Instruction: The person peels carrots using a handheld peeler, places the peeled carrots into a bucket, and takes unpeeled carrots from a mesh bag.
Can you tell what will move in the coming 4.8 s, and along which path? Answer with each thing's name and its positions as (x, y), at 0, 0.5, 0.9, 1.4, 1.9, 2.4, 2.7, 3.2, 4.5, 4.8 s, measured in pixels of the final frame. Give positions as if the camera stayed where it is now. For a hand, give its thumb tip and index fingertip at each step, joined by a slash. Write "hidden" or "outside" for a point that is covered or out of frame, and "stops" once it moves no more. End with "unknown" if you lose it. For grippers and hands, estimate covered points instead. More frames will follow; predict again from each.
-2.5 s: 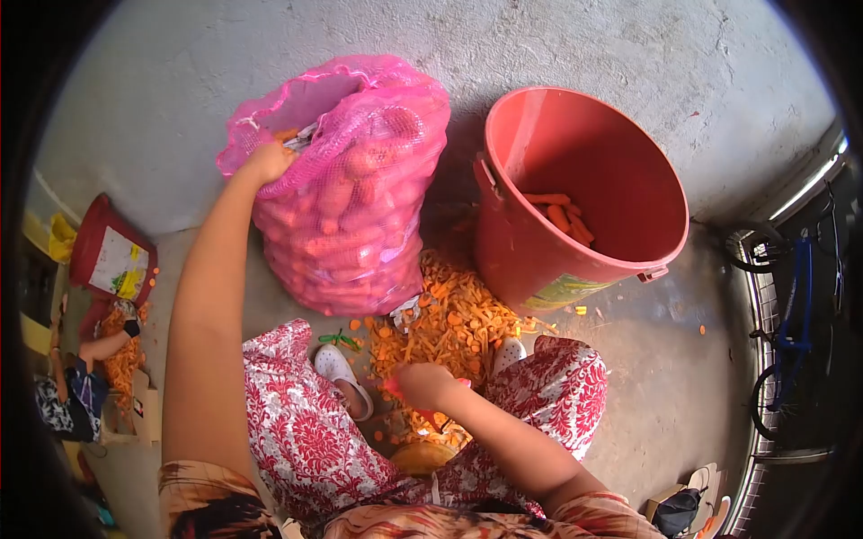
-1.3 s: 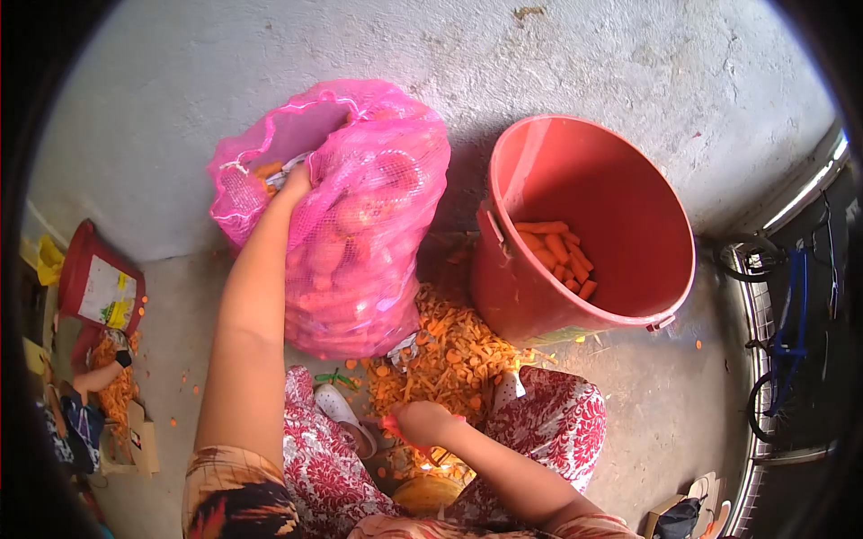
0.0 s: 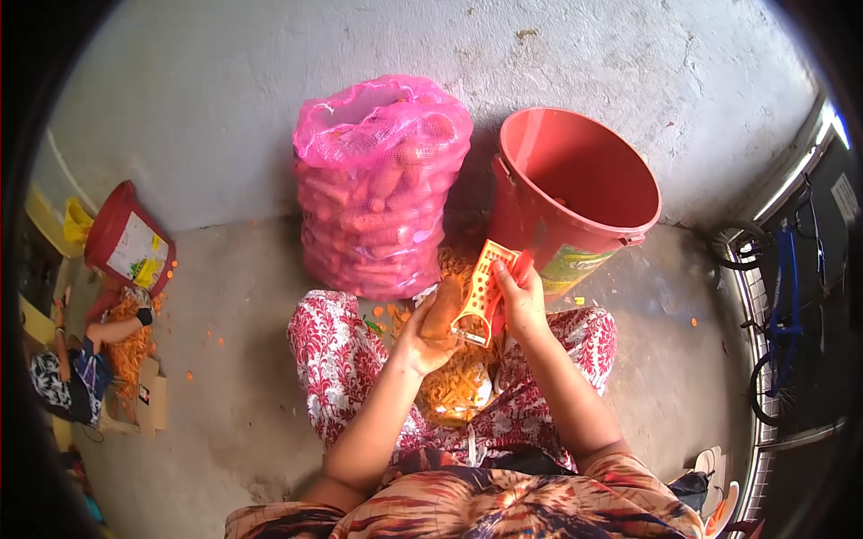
large carrot: (441, 313) (457, 343) (460, 351) (462, 359) (461, 355) (460, 350) (462, 359) (459, 349) (463, 355) (459, 358)
orange plastic peeler: (484, 291) (476, 320) (542, 252) (474, 329) (473, 328) (524, 275) (472, 329) (491, 306) (527, 267) (472, 327)
small red-handled knife: (520, 265) (517, 289) (578, 241) (509, 300) (509, 304) (556, 265) (506, 306) (530, 286) (564, 247) (507, 301)
left hand: (429, 294)/(454, 286) (455, 308)/(477, 305) (447, 327)/(479, 341) (454, 329)/(478, 336) (452, 324)/(478, 324) (451, 330)/(474, 336) (457, 327)/(481, 325) (450, 322)/(476, 325) (453, 334)/(481, 349) (447, 320)/(475, 322)
right hand: (496, 264)/(495, 261) (491, 291)/(493, 285) (563, 232)/(565, 237) (491, 295)/(499, 287) (485, 300)/(493, 289) (534, 261)/(539, 268) (484, 304)/(491, 296) (502, 287)/(506, 281) (538, 250)/(541, 253) (483, 303)/(487, 295)

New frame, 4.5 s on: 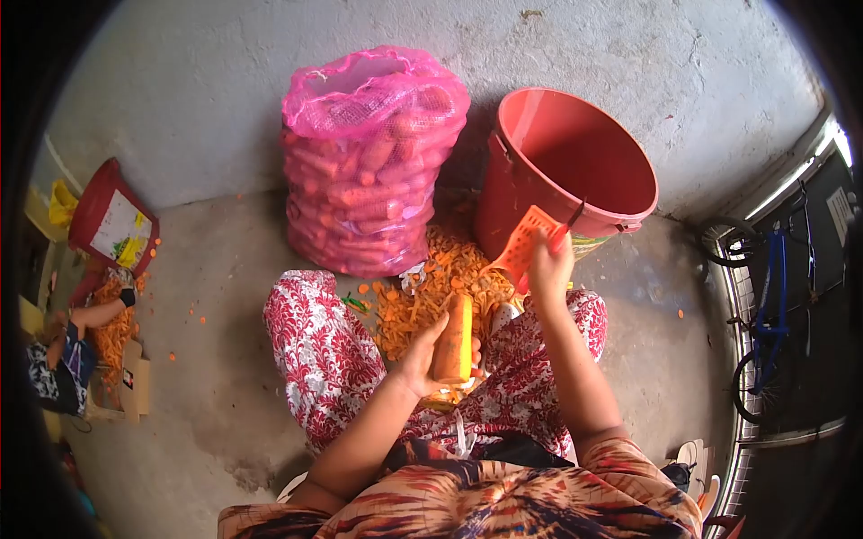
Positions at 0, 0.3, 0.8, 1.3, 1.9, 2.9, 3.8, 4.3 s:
large carrot: (454, 338) (449, 340) (449, 337) (455, 345) (454, 350) (442, 339) (422, 333) (425, 332)
orange plastic peeler: (523, 248) (465, 309) (514, 261) (523, 247) (472, 304) (513, 271) (469, 348) (482, 303)
small red-handled knife: (564, 229) (503, 282) (554, 241) (560, 239) (511, 280) (540, 252) (450, 324) (493, 270)
left hand: (445, 316)/(473, 332) (437, 300)/(466, 304) (439, 311)/(468, 322) (447, 313)/(474, 331) (450, 311)/(476, 322) (445, 324)/(458, 327) (413, 307)/(439, 322) (413, 311)/(438, 319)
right hand: (536, 231)/(539, 235) (478, 284)/(481, 276) (525, 243)/(527, 238) (541, 235)/(546, 247) (485, 280)/(489, 278) (523, 252)/(530, 251) (460, 333)/(465, 319) (490, 278)/(498, 278)

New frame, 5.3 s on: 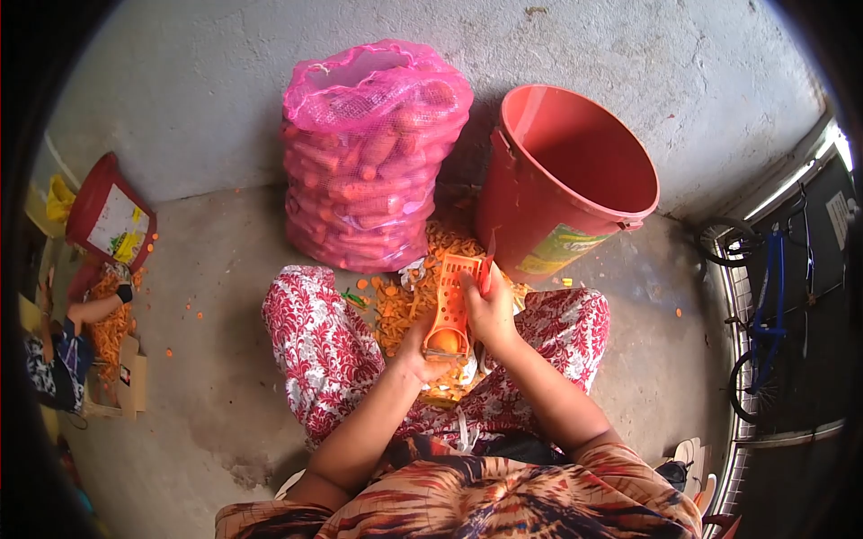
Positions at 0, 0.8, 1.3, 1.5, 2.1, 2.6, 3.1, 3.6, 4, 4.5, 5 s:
orange plastic peeler: (452, 306) (448, 311) (521, 231) (476, 281) (470, 301) (516, 264) (467, 308) (488, 277) (493, 265) (461, 311) (475, 298)
small red-handled knife: (485, 271) (477, 285) (558, 216) (513, 259) (516, 279) (557, 250) (509, 280) (532, 259) (529, 248) (500, 283) (522, 278)
left hand: (428, 309)/(455, 309) (433, 308)/(452, 307) (439, 314)/(466, 328) (433, 301)/(461, 312) (443, 305)/(468, 319) (446, 309)/(471, 320) (442, 298)/(470, 305) (439, 306)/(468, 315) (440, 311)/(467, 320) (443, 307)/(465, 314) (441, 312)/(462, 322)
right hand: (465, 275)/(467, 269) (457, 284)/(463, 271) (537, 212)/(541, 225) (488, 259)/(490, 254) (488, 276)/(493, 266) (532, 248)/(533, 248) (482, 279)/(486, 274) (499, 256)/(503, 250) (507, 245)/(511, 250) (476, 281)/(483, 280) (493, 274)/(498, 267)

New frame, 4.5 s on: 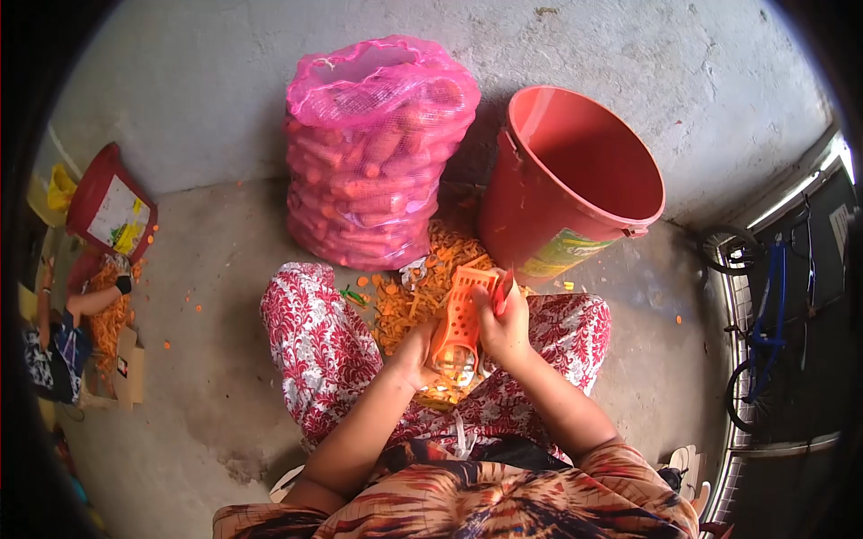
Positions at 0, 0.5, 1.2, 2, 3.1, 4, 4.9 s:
large carrot: (448, 348) (446, 345) (447, 345) (430, 316) (426, 316) (426, 321) (440, 311)
orange plastic peeler: (462, 317) (477, 304) (482, 304) (491, 313) (469, 347) (467, 357) (478, 305)
small red-handled knife: (503, 290) (526, 284) (524, 290) (509, 284) (461, 316) (448, 326) (488, 289)
left hand: (444, 311)/(466, 319) (442, 316)/(463, 327) (443, 317)/(465, 337) (443, 320)/(437, 310) (435, 327)/(422, 301) (441, 325)/(439, 308) (426, 312)/(437, 303)
right hand: (479, 286)/(486, 286) (496, 279)/(501, 273) (501, 283)/(507, 275) (498, 293)/(498, 285) (464, 333)/(468, 323) (454, 337)/(462, 331) (479, 294)/(483, 292)

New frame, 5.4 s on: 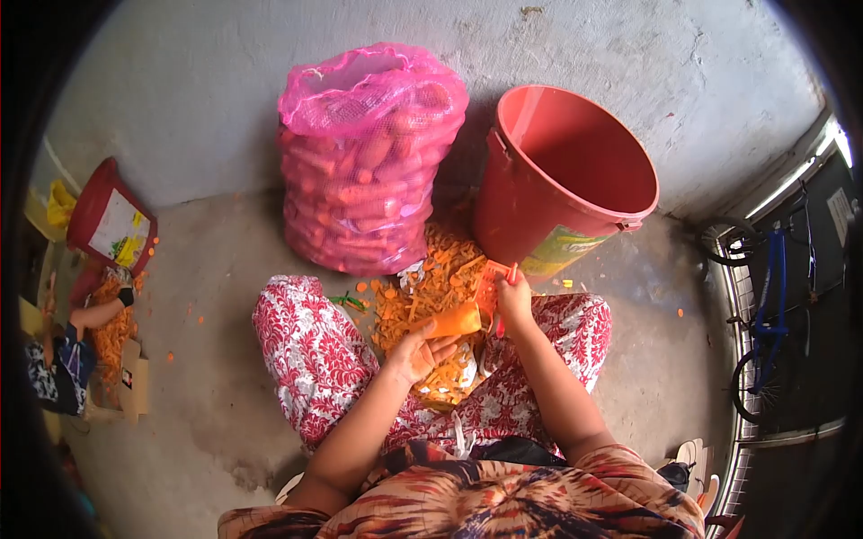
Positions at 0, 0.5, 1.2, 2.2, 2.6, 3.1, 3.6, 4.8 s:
large carrot: (449, 323) (447, 328) (449, 330) (443, 330) (426, 323) (414, 317) (415, 317) (423, 320)
orange plastic peeler: (488, 292) (488, 290) (469, 287) (516, 254) (475, 300) (452, 356) (454, 359) (460, 342)
small red-handled knife: (512, 275) (515, 272) (505, 268) (548, 240) (504, 275) (439, 325) (442, 325) (461, 313)
left hand: (432, 323)/(441, 319) (446, 344)/(449, 323) (461, 351)/(454, 342) (455, 351)/(443, 322) (442, 337)/(426, 311) (423, 332)/(407, 311) (421, 333)/(406, 311) (435, 335)/(426, 310)
right hand: (497, 275)/(498, 278) (500, 269)/(500, 270) (490, 260)/(497, 253) (532, 240)/(532, 247) (487, 274)/(493, 273) (451, 340)/(454, 327) (450, 340)/(452, 331) (462, 321)/(464, 319)

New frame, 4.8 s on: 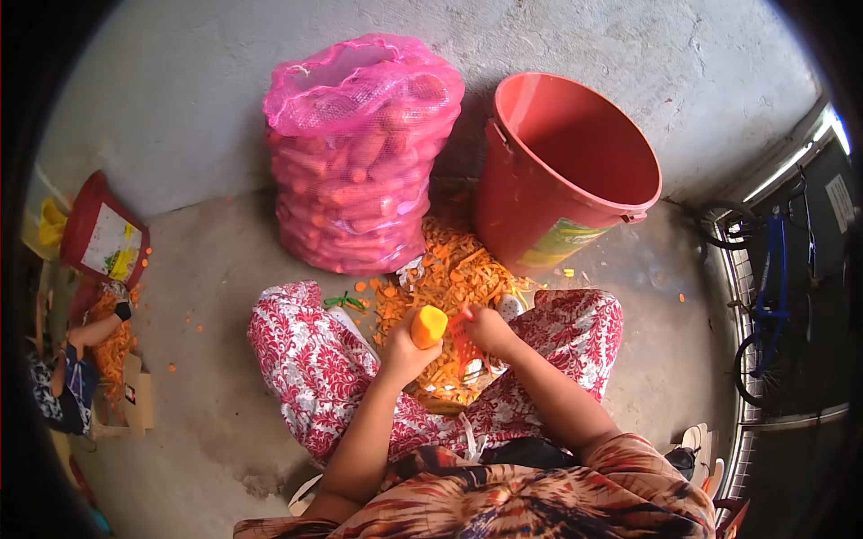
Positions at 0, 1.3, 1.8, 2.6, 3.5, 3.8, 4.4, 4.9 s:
large carrot: (427, 327) (455, 348) (439, 366) hidden hidden hidden hidden hidden
large carrot: hidden hidden hidden hidden hidden hidden (335, 69) (350, 156)
orange plastic peeler: (465, 344) (479, 292) (477, 325) (453, 352) (430, 344) (435, 340) (435, 332) (457, 299)
small red-handled knife: (465, 314) (514, 272) (476, 298) (437, 326) (417, 321) (422, 316) (431, 305) (473, 273)
left hand: (441, 342)/(430, 316) (449, 350)/(449, 329) (417, 378)/(421, 361) (402, 56)/(392, 52) (365, 85)/(359, 91) (351, 115)/(352, 111) (324, 58)/(331, 59) (319, 134)/(352, 132)
right hand: (467, 323)/(469, 319) (497, 270)/(495, 275) (476, 306)/(488, 301) (447, 332)/(449, 324) (420, 326)/(424, 320) (425, 320)/(431, 316) (432, 308)/(437, 305) (461, 279)/(467, 274)

